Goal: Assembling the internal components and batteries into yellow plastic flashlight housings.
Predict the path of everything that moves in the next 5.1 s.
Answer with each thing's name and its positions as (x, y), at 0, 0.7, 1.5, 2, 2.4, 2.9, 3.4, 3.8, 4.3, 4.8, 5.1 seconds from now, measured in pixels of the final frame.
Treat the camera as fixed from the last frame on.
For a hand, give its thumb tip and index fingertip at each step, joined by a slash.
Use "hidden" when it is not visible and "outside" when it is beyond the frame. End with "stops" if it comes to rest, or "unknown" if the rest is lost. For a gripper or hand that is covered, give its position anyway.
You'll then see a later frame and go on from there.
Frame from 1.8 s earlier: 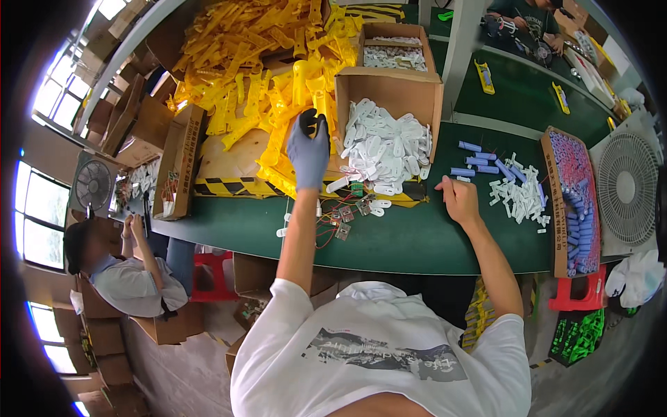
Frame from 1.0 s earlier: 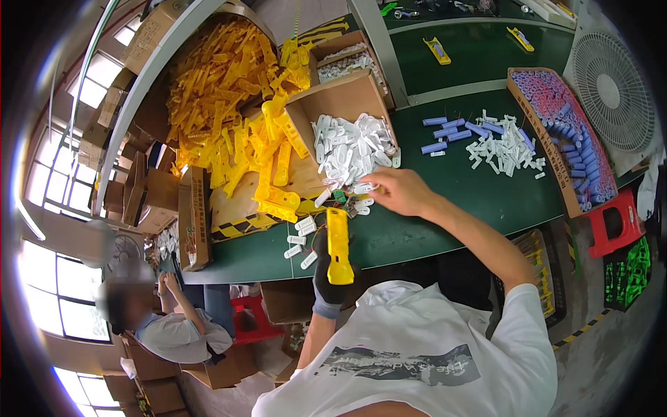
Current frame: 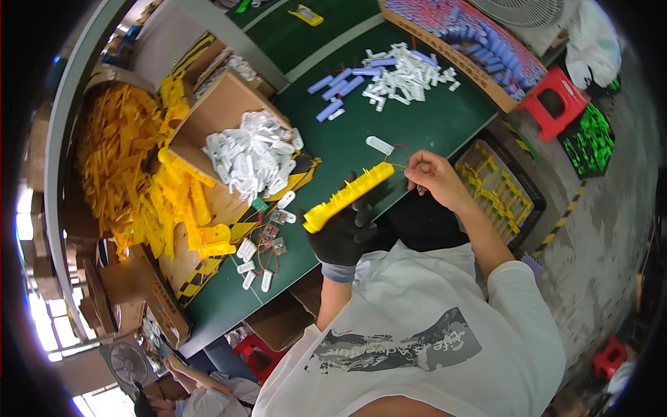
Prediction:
yellow flashlight housing: (349, 196) (341, 194) (366, 213) (359, 218) (363, 199) (327, 171) (313, 177) (319, 183) (325, 184) (360, 186) (359, 188)
green circuit board with wires and white module: (419, 177) (432, 191) hidden hidden (405, 229) (415, 203) (423, 177) (418, 155) (409, 157) (374, 189) (377, 194)
left hand: (300, 206)/(353, 176) (300, 193)/(329, 181) (375, 221)/(366, 197) (338, 279)/(350, 248) (343, 203)/(367, 187) (279, 173)/(319, 154) (268, 178)/(301, 157) (275, 189)/(309, 166) (280, 183)/(318, 169) (339, 158)/(362, 159) (341, 164)/(366, 164)
right hand: (406, 177)/(411, 174) (422, 181)/(425, 187) (417, 199)/(431, 213) (402, 198)/(401, 205) (406, 198)/(380, 200) (406, 211)/(406, 216) (409, 188)/(409, 170) (428, 160)/(413, 148) (425, 163)/(413, 149) (388, 180)/(369, 184) (384, 180)/(376, 189)

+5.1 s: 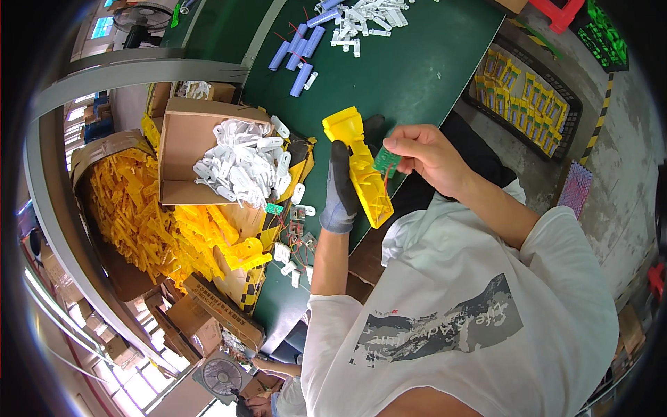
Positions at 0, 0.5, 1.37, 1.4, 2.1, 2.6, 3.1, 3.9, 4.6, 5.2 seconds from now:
yellow flashlight housing: (361, 167) (370, 164) (347, 135) stops
green circuit board with wires and white module: (387, 161) (382, 152) (356, 130) (356, 128) (351, 133) (350, 140) (350, 138) (348, 140) (347, 131) (348, 117)
left hand: (331, 142)/(364, 124) (336, 135)/(377, 117) (325, 130)/(311, 112) (324, 132)/(313, 116) (340, 144)/(348, 146) (332, 152)/(341, 153) (302, 158)/(331, 147) (312, 180)/(256, 140) (337, 145)/(335, 139) (335, 148)/(314, 128)
right hand: (389, 142)/(384, 155) (389, 145)/(386, 147) (368, 124)/(370, 127) (367, 123)/(368, 126) (363, 126)/(364, 129) (360, 132)/(362, 135) (361, 133)/(365, 136) (360, 132)/(365, 136) (356, 126)/(357, 127) (364, 111)/(362, 106)

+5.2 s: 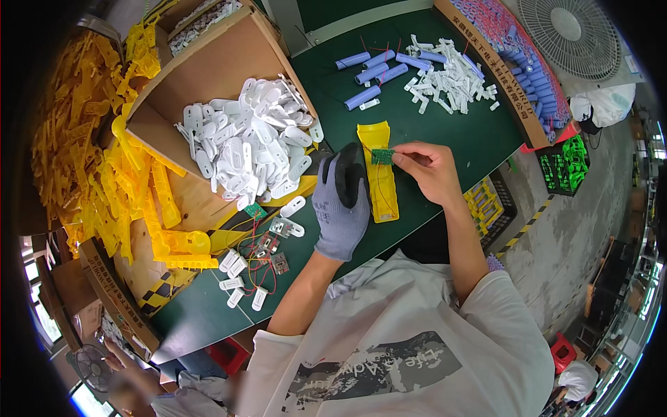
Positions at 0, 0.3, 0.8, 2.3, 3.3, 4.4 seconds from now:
yellow flashlight housing: (379, 173) (379, 170) (379, 172) (351, 181) (349, 182) (366, 180)
green circuit board with wires and white module: (382, 156) (380, 153) (384, 163) (377, 182) (374, 176) (372, 168)
left hand: (356, 177)/(352, 148) (362, 177)/(347, 141) (368, 174)/(351, 144) (369, 179)/(356, 160) (358, 169)/(353, 155) (348, 157)/(364, 151)
right hand: (395, 158)/(393, 152) (392, 154)/(390, 148) (392, 159)/(388, 153) (382, 188)/(387, 184) (382, 182)/(387, 178) (385, 169)/(380, 159)

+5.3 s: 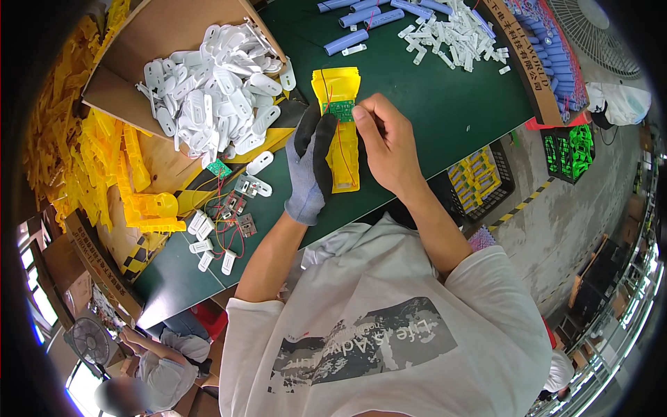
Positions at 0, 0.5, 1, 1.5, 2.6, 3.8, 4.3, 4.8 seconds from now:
yellow flashlight housing: (340, 130) (329, 134) (329, 131) (334, 143) (339, 136) (422, 203) (418, 176) (396, 172)
green circuit board with wires and white module: (341, 111) (325, 115) (322, 114) (330, 133) (332, 121) hidden hidden hidden
white oval plastic cover: (260, 163) (260, 163) (260, 163) (260, 163) (383, 140) hidden hidden hidden
white oval plastic cover: (261, 188) (261, 188) (261, 188) (261, 188) (261, 188) (261, 188) (261, 188) (279, 200)
left hand: (331, 121)/(335, 104) (318, 119)/(309, 91) (313, 111)/(314, 100) (337, 152)/(330, 130) (337, 126)/(328, 107) (416, 227)/(424, 210) (411, 210)/(415, 187) (393, 202)/(401, 181)
right hand: (353, 113)/(359, 120) (406, 60)/(407, 59) (356, 51)/(353, 35) (352, 59)/(352, 55) (394, 124)/(398, 128) (331, 177)/(318, 179) (329, 180)/(325, 175) (328, 193)/(308, 193)

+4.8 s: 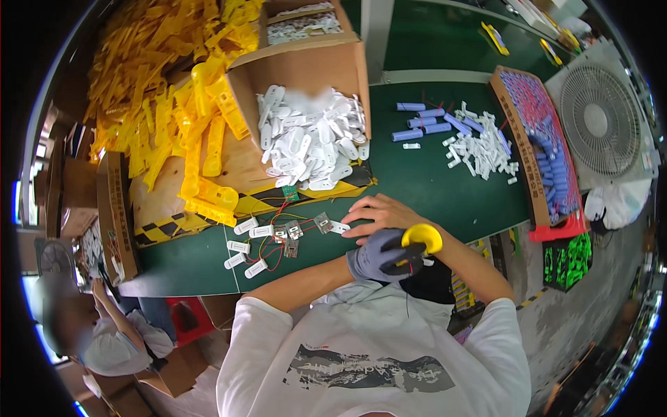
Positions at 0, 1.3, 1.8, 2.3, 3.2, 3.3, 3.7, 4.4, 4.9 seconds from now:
yellow flashlight housing: (419, 244) (414, 209) (408, 212) (408, 211) (411, 206) (410, 206) (427, 196) (435, 229) (435, 226)
green circuit board with wires and white module: hidden (405, 193) (404, 199) (403, 206) (403, 204) (399, 198) (381, 172) hidden hidden
white oval plastic cover: (339, 227) (426, 207) (429, 207) (424, 202) (429, 199) (436, 203) (416, 174) hidden hidden
left hand: (410, 267)/(422, 251) (402, 199)/(401, 183) (401, 201)/(402, 192) (396, 207)/(398, 199) (399, 208)/(403, 199) (393, 210)/(397, 197) (376, 186)/(377, 166) (396, 232)/(407, 213) (395, 235)/(403, 222)
right hand: (364, 244)/(350, 238) (419, 201)/(419, 203) (412, 207)/(419, 200) (403, 221)/(409, 195) (408, 218)/(412, 200) (405, 223)/(412, 202) (399, 233)/(422, 195) (418, 239)/(422, 213) (428, 243)/(430, 218)

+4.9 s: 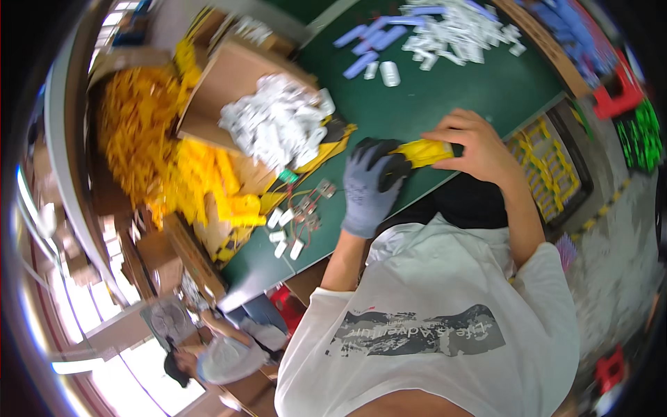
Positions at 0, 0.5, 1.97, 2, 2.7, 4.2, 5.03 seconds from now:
handful of purple batteries: hidden hidden outside outside outside (426, 19) (426, 19)
handful of purple batteries: hidden hidden hidden hidden hidden (536, 8) (446, 5)
left hand: (402, 173)/(399, 157) (397, 169)/(395, 157) (407, 144)/(403, 135) (406, 144)/(402, 135) (405, 144)/(401, 132) (415, 153)/(413, 137) (418, 158)/(416, 139)
right hand: (442, 167)/(429, 139) (505, 26)/outside outside outside outside (540, 19)/(539, 5) (442, 18)/outside

